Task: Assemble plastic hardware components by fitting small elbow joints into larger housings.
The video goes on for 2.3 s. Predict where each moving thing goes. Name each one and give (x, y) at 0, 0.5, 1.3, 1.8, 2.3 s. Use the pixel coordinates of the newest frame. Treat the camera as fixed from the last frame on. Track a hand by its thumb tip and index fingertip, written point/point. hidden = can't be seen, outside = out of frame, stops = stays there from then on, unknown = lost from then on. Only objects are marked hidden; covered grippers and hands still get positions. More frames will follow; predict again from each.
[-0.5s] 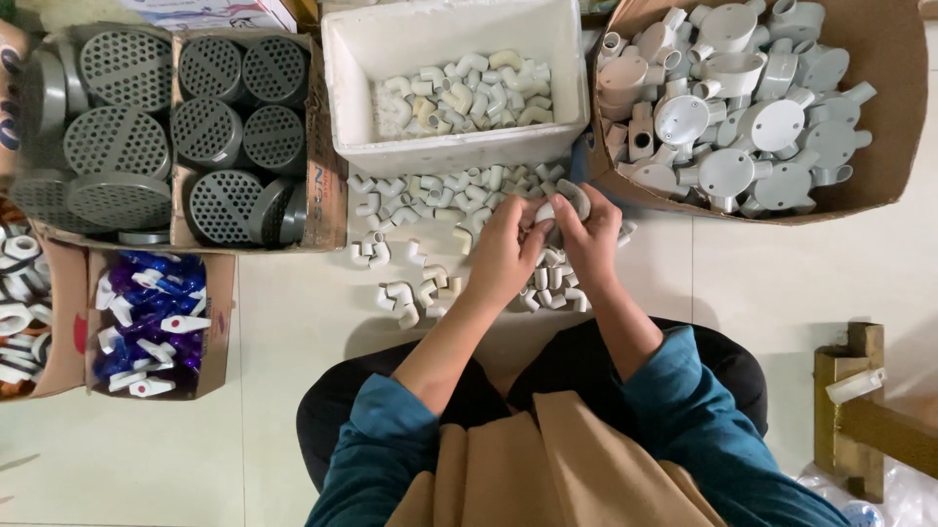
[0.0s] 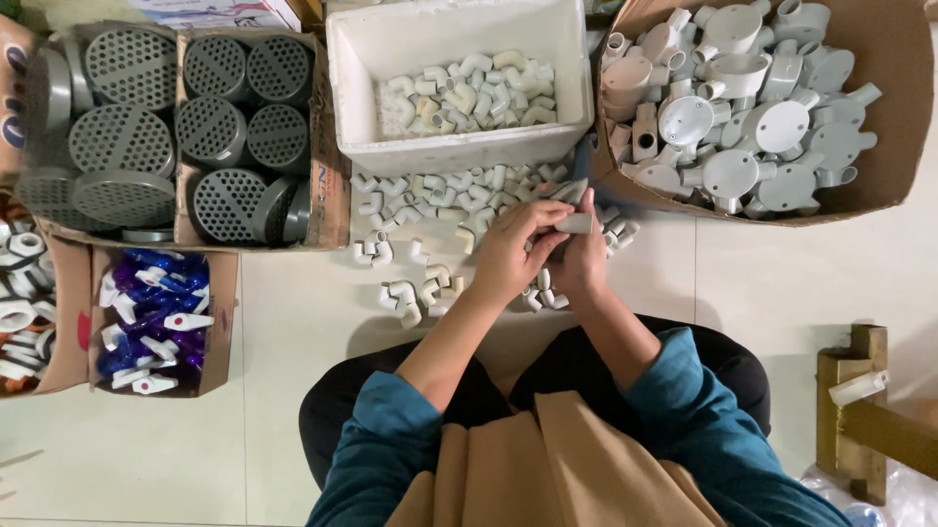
small white elbow joint: (573, 222) (559, 229) (544, 224) (539, 213) (533, 213)
left hand: (572, 232)/(570, 214) (577, 243)/(564, 215) (554, 230)/(554, 209) (546, 221)/(541, 205) (540, 223)/(532, 203)
right hand: (590, 191)/(548, 194) (572, 188)/(567, 201) (578, 180)/(567, 197) (561, 211)/(562, 199) (556, 213)/(569, 199)

